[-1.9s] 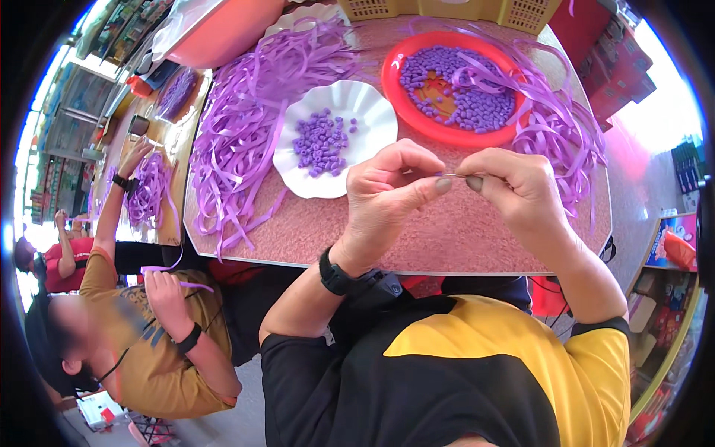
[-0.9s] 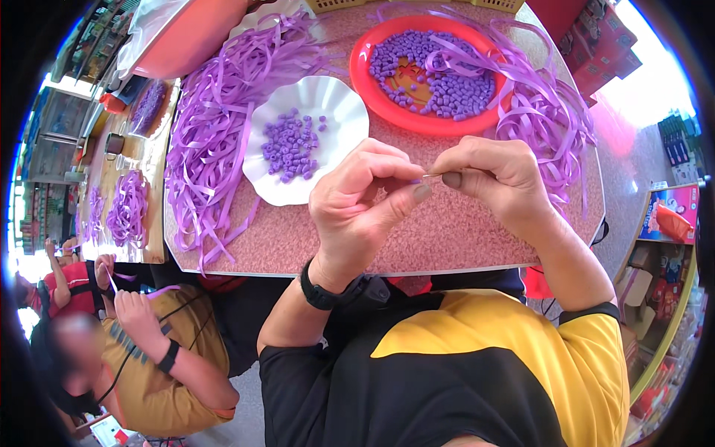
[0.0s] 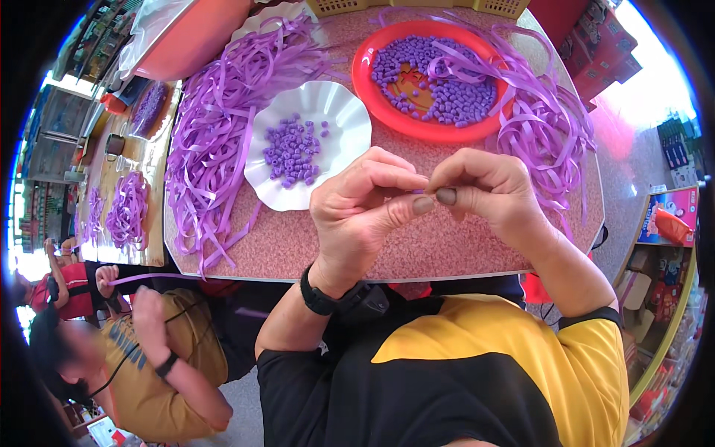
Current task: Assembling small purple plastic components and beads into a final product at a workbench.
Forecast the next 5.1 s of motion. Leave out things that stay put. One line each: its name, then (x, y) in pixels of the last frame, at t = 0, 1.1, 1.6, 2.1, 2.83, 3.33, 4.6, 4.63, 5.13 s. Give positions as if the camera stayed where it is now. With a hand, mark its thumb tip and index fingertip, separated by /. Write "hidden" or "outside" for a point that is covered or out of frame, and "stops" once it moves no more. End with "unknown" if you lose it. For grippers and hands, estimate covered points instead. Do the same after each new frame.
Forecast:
thin metal needle: (430, 192) (433, 153) (427, 164) (434, 146) hidden hidden (535, 149) (531, 145) (503, 139)
purple satin ribbon: hidden hidden hidden hidden hidden (573, 255) (522, 197) (517, 192) (477, 192)
small purple bead: (419, 191) (457, 170) hidden hidden hidden hidden hidden hidden hidden
small purple bead: hidden hidden (328, 132) (407, 132) hidden hidden hidden hidden hidden
left hand: (430, 206)/(424, 187) (301, 151)/(306, 147) (318, 132)/(325, 130) (391, 136)/(401, 116) (443, 167)/(446, 149) (543, 279)/(562, 264) (511, 164)/(510, 153) (503, 158)/(502, 148) (459, 140)/(463, 144)
right hand: (440, 202)/(431, 187) (473, 139)/(443, 159) (459, 174)/(441, 171) (456, 159)/(440, 145) (544, 128)/(524, 115) (649, 177)/(635, 172) (559, 154)/(552, 170) (552, 151)/(546, 168) (527, 107)/(514, 121)

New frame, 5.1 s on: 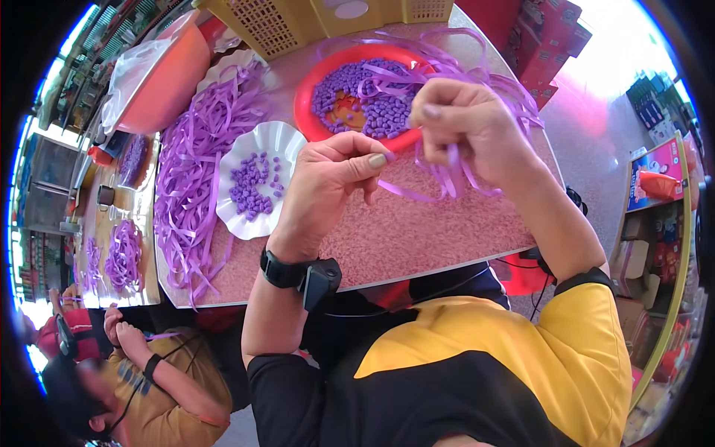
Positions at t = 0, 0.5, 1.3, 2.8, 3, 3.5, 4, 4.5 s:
thin metal needle: (417, 139) (398, 142) (397, 150) (395, 152) (396, 157) (418, 128) (442, 97) (466, 67)
purple satin ribbon: (407, 193) (400, 197) (401, 202) (395, 207) (393, 209) (378, 129) (383, 113) (262, 85)
left hand: (378, 150)/(386, 153) (370, 150)/(376, 150) (372, 155)/(378, 154) (381, 151)/(383, 145) (390, 162)/(391, 152) (355, 147)/(352, 144) (316, 114)/(326, 116) (145, 75)/(151, 76)
right hand: (428, 103)/(423, 120) (421, 140)/(417, 133) (421, 143)/(418, 136) (421, 153)/(411, 146) (417, 156)/(409, 149) (490, 88)/(478, 79) (559, 68)/(551, 75) (470, 80)/(463, 88)

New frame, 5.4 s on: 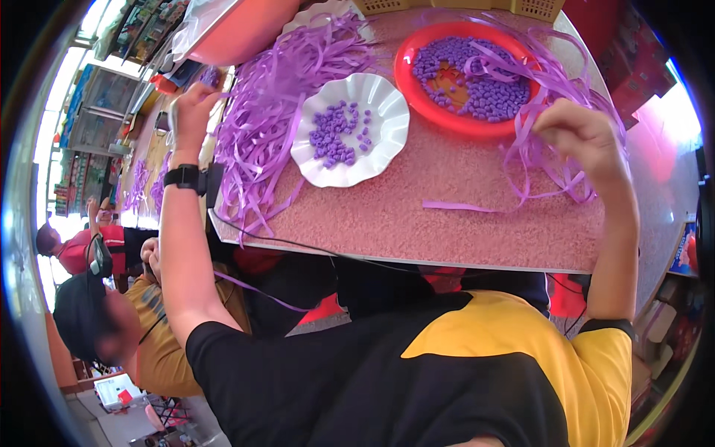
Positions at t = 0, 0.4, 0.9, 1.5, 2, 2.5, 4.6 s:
thin metal needle: (552, 102) (537, 115) (492, 126) (469, 111) (481, 111) (481, 111) (470, 112)
small purple bead: hidden hidden hidden (440, 112) (493, 117) (488, 116) hidden
left hand: (217, 97)/(212, 99) (327, 103)/(330, 100) (356, 111)/(357, 108) (427, 113)/(437, 109) (445, 100)/(463, 105) (452, 108)/(470, 105) (434, 109)/(449, 103)
right hand: (563, 134)/(552, 126) (579, 130)/(562, 115) (534, 132)/(518, 124) (511, 125)/(496, 113) (516, 119)/(508, 107) (512, 122)/(501, 110) (513, 128)/(496, 112)

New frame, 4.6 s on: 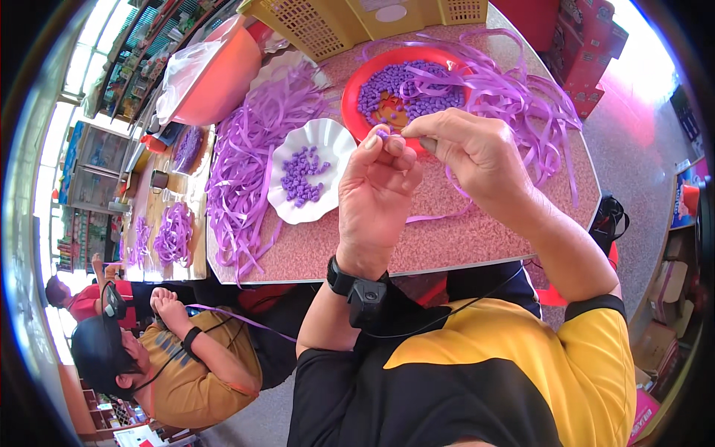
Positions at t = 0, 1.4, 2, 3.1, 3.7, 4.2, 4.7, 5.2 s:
thin metal needle: (395, 135) (406, 134) hidden (407, 150) (409, 151) (409, 151) (413, 158) (425, 160)
purple satin ribbon: (430, 218) (442, 182) (411, 176) (416, 163) (416, 164) (415, 164) (427, 165) (433, 169)
small purple bead: (382, 134) hidden hidden hidden hidden (418, 147) hidden hidden
left hand: (366, 141)/(377, 132) (419, 193)/(421, 194) (391, 205)/(400, 205) (393, 155)/(400, 152) (396, 160)/(401, 155) (388, 160)/(390, 159) (412, 164)/(410, 156) (425, 168)/(416, 163)
right hand: (439, 138)/(418, 128) (429, 144)/(413, 136) (428, 129)/(421, 125) (441, 142)/(417, 136) (444, 145)/(424, 141) (450, 134)/(441, 123) (443, 157)/(433, 147) (444, 154)/(440, 149)

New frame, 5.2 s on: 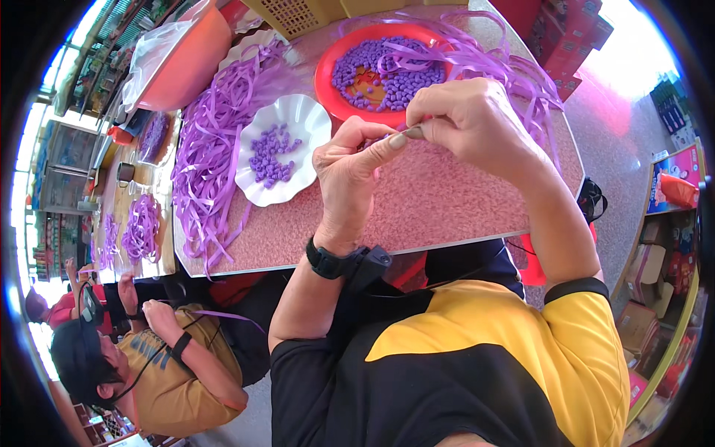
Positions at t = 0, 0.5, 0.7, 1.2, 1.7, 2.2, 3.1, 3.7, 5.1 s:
thin metal needle: (407, 132) (404, 129) hidden hidden hidden hidden (426, 98) (388, 133) hidden
purple satin ribbon: (416, 141) (418, 152) (395, 97) (361, 98) (297, 51) (171, 127) hidden hidden hidden
purple satin ribbon: hidden hidden hidden hidden hidden hidden (430, 152) hidden (504, 151)
left hand: (406, 141)/(396, 135) (400, 138)/(391, 134) (369, 124)/(363, 125) (300, 86)/(311, 93) (152, 30)/(189, 36) (119, 82)/(117, 86) (293, 157)/(293, 152) (312, 126)/(320, 119) (481, 132)/(481, 132)
right hand: (427, 126)/(423, 121) (431, 118)/(430, 113) (487, 63)/(487, 62) (520, 150)/(517, 156) (466, 103)/(450, 100) (445, 53)/(437, 58) (435, 102)/(431, 98) (428, 132)/(407, 129) (536, 117)/(526, 109)

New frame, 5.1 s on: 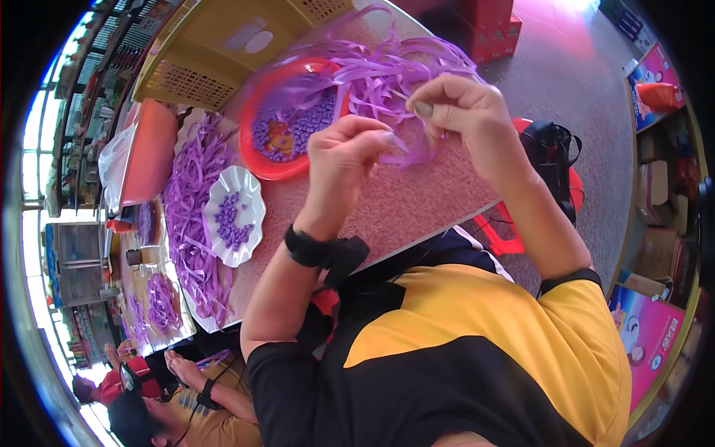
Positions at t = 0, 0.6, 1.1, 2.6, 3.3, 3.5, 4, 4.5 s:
thin metal needle: hidden hidden (289, 148) (287, 163) (287, 174) (281, 178) (289, 175) (288, 172)
purple satin ribbon: (404, 154) (345, 201) (333, 200) (333, 200) (333, 200) (333, 200) hidden hidden
small purple bead: hidden hidden hidden hidden (255, 190) (265, 186) (290, 177) (282, 179)
left hand: (383, 142)/(384, 141) (306, 153)/(315, 145) (264, 160)/(273, 143) (250, 204)/(244, 202) (251, 198)/(251, 187) (259, 195)/(260, 184) (280, 184)/(284, 175) (282, 185)/(280, 177)
right hand: (420, 106)/(409, 103) (315, 138)/(309, 136) (308, 147)/(299, 145) (312, 153)/(302, 152) (312, 161)/(298, 161) (309, 164)/(294, 163) (303, 164)/(287, 165) (309, 158)/(295, 160)

